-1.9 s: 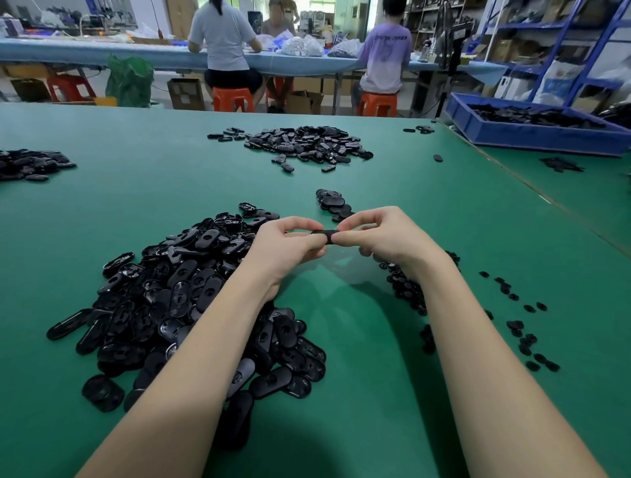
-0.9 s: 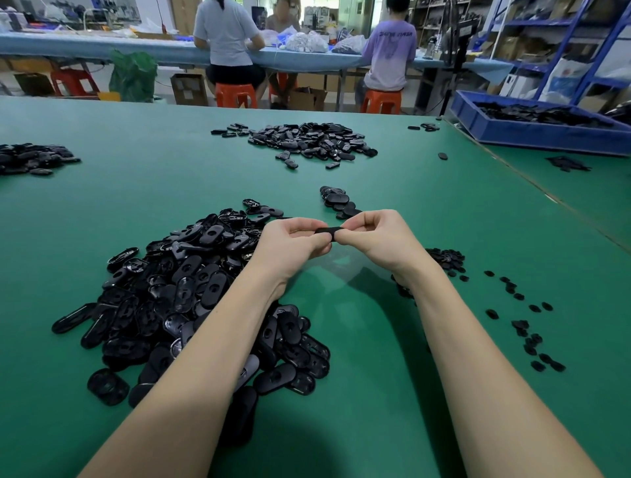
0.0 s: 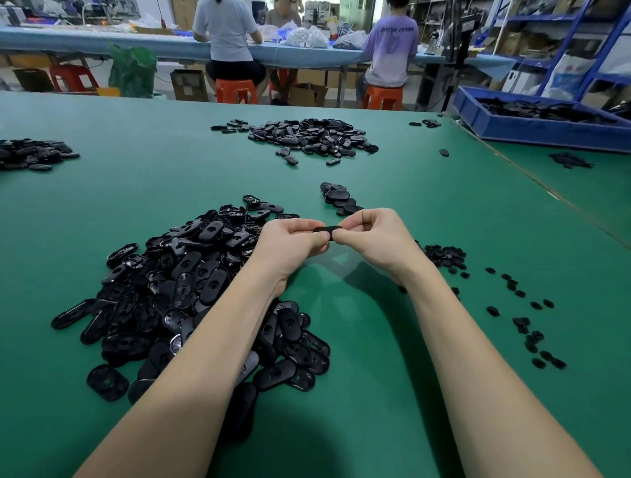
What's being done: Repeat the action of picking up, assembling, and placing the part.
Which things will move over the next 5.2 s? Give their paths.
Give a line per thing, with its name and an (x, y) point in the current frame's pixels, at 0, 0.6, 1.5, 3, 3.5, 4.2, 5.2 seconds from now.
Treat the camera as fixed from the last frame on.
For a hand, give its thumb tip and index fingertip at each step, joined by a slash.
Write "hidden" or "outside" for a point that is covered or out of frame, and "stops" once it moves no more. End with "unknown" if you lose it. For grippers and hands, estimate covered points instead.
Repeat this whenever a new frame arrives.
left hand: (327, 240)/(325, 232) (321, 226)/(330, 221) (328, 246)/(328, 233) (327, 245)/(325, 233) (316, 230)/(319, 221) (323, 230)/(325, 215) (323, 230)/(328, 216)
right hand: (334, 233)/(341, 231) (335, 230)/(338, 230) (335, 242)/(342, 241) (332, 240)/(340, 238) (333, 225)/(328, 218) (333, 219)/(336, 221) (334, 220)/(338, 220)

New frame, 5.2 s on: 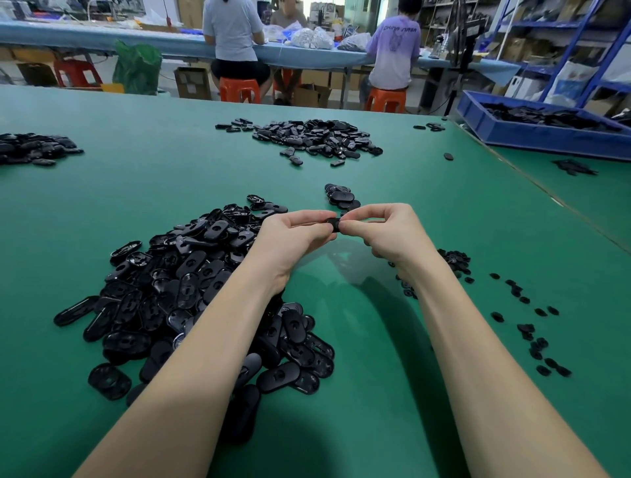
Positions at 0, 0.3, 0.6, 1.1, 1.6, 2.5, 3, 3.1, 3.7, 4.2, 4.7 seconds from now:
black oval plastic shell: (334, 225) (334, 226) (330, 228) (330, 230) (329, 231) (327, 222) (333, 213) (350, 209) (359, 213) stops
black oval plastic shell: hidden hidden hidden hidden hidden hidden hidden hidden (300, 231) (302, 238) (340, 235)
left hand: (329, 232)/(334, 218) (327, 235)/(333, 220) (327, 239)/(329, 225) (325, 241)/(328, 225) (330, 241)/(330, 228) (329, 229)/(329, 218) (321, 217)/(317, 206) (317, 219)/(315, 210) (296, 239)/(297, 224) (298, 237)/(303, 225) (342, 239)/(349, 223)
right hand: (340, 222)/(344, 222) (337, 222)/(350, 224) (332, 231)/(345, 231) (337, 232)/(341, 235) (336, 236)/(343, 238) (335, 227)/(342, 231) (338, 217)/(344, 213) (354, 211)/(356, 206) (353, 230)/(352, 222) (342, 238)/(338, 234) (401, 233)/(391, 226)

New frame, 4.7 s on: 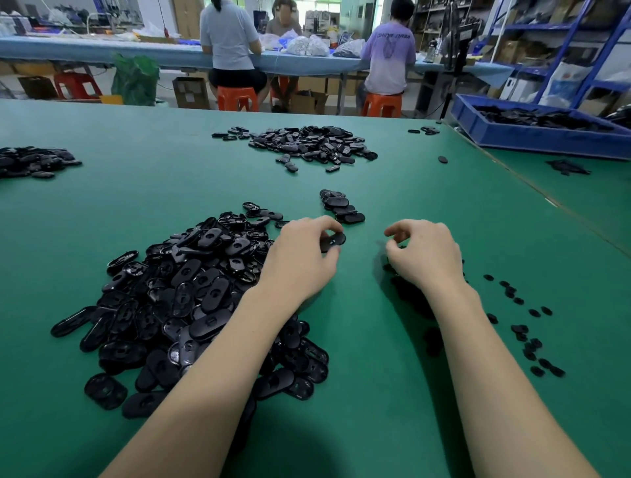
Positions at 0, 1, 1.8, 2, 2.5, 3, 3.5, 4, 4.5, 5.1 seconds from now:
black oval plastic shell: (333, 240) (336, 241) (364, 282) (356, 266) (347, 247) (342, 237) (344, 240) (336, 240) (329, 242) (326, 233)
small black round insert: hidden (363, 239) (366, 234) (366, 231) (351, 236) (350, 235) hidden hidden hidden hidden
left hand: (336, 245)/(343, 229) (332, 251)/(339, 236) (362, 284)/(370, 269) (352, 267)/(360, 246) (342, 255)/(350, 240) (335, 241)/(340, 229) (339, 245)/(343, 233) (332, 245)/(335, 233) (330, 252)/(328, 239) (326, 243)/(323, 231)
right hand: (394, 237)/(384, 230) (363, 238)/(363, 237) (366, 236)/(367, 234) (369, 234)/(366, 228) (351, 241)/(352, 234) (351, 238)/(353, 235) (345, 243)/(352, 239) (337, 236)/(347, 242) (337, 246)/(344, 247) (333, 236)/(339, 235)

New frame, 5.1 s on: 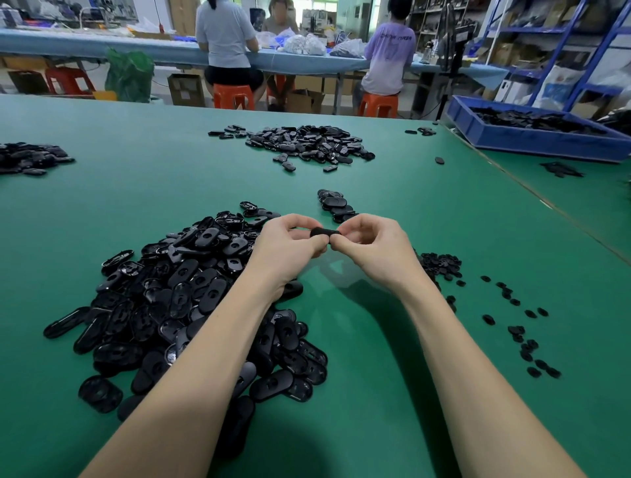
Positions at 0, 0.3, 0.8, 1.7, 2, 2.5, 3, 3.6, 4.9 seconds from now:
black oval plastic shell: (324, 234) (334, 222) (343, 216) hidden hidden hidden hidden hidden hidden
black oval plastic shell: hidden hidden hidden (306, 237) (321, 231) (334, 245) (335, 241) (336, 239) (340, 236)
small black round insert: hidden hidden hidden hidden hidden hidden (381, 250) (360, 236) (344, 235)
left hand: (324, 244)/(321, 232) (315, 227)/(315, 220) (291, 241)/(305, 243) (300, 233)/(308, 227) (316, 234)/(320, 221) (333, 253)/(328, 241) (332, 249)/(329, 238) (334, 248)/(329, 236) (342, 243)/(337, 231)
right hand: (332, 237)/(337, 236) (339, 228)/(342, 218) (353, 206)/(354, 195) (325, 245)/(318, 233) (331, 234)/(329, 230) (396, 244)/(390, 243) (386, 242)/(383, 243) (364, 233)/(356, 235) (341, 235)/(345, 234)

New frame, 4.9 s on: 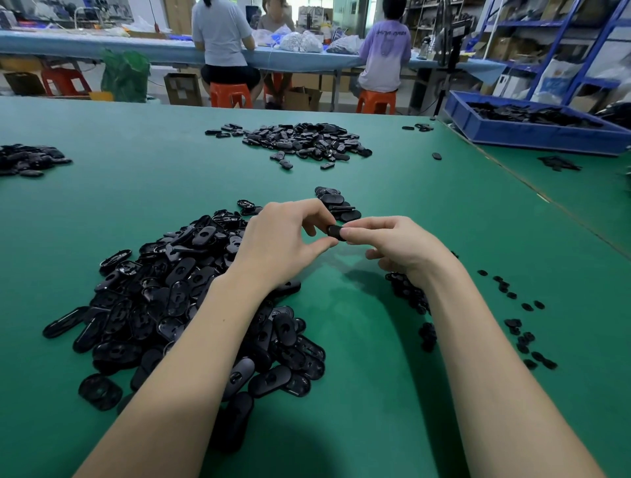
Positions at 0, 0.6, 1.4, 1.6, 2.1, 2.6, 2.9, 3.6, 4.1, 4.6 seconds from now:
black oval plastic shell: (336, 233) (322, 233) (319, 232) (320, 234) (319, 228) (342, 204) (338, 207) hidden hidden hidden
black oval plastic shell: hidden hidden hidden hidden hidden hidden hidden (316, 230) (326, 240) (326, 242)
left hand: (338, 239)/(333, 227) (322, 237)/(320, 231) (323, 237)/(316, 227) (323, 238)/(316, 229) (315, 227)/(311, 214) (282, 239)/(306, 239) (284, 247)/(297, 251) (316, 228)/(327, 223) (325, 245)/(327, 236) (324, 246)/(328, 236)
right hand: (338, 231)/(342, 231) (328, 239)/(335, 239) (324, 237)/(335, 240) (326, 239)/(336, 240) (324, 236)/(326, 222) (350, 199)/(347, 196) (351, 209)/(346, 208) (328, 223)/(316, 231) (359, 225)/(353, 234) (381, 248)/(378, 247)

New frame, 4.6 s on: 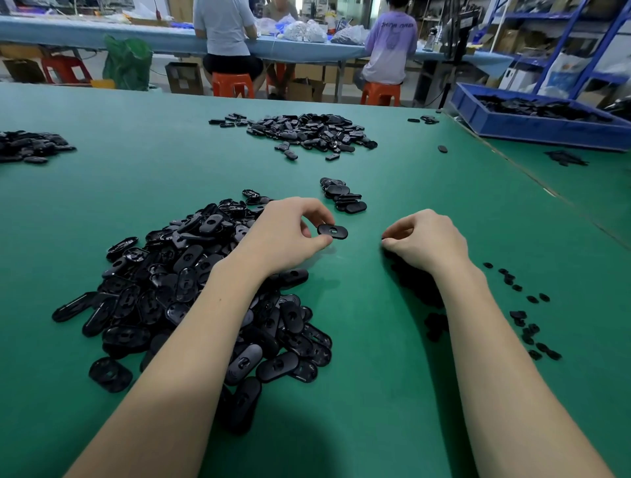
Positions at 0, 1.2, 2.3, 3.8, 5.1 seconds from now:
black oval plastic shell: (332, 232) (335, 232) (326, 226) (325, 227) (344, 195)
small black round insert: (383, 243) (340, 230) hidden hidden hidden
left hand: (331, 236)/(335, 226) (337, 237)/(341, 228) (328, 232)/(328, 225) (326, 232)/(326, 225) (298, 225)/(314, 231)
right hand: (386, 239)/(384, 238) (339, 230)/(348, 225) (333, 232)/(338, 233) (331, 235)/(339, 233) (358, 186)/(354, 188)

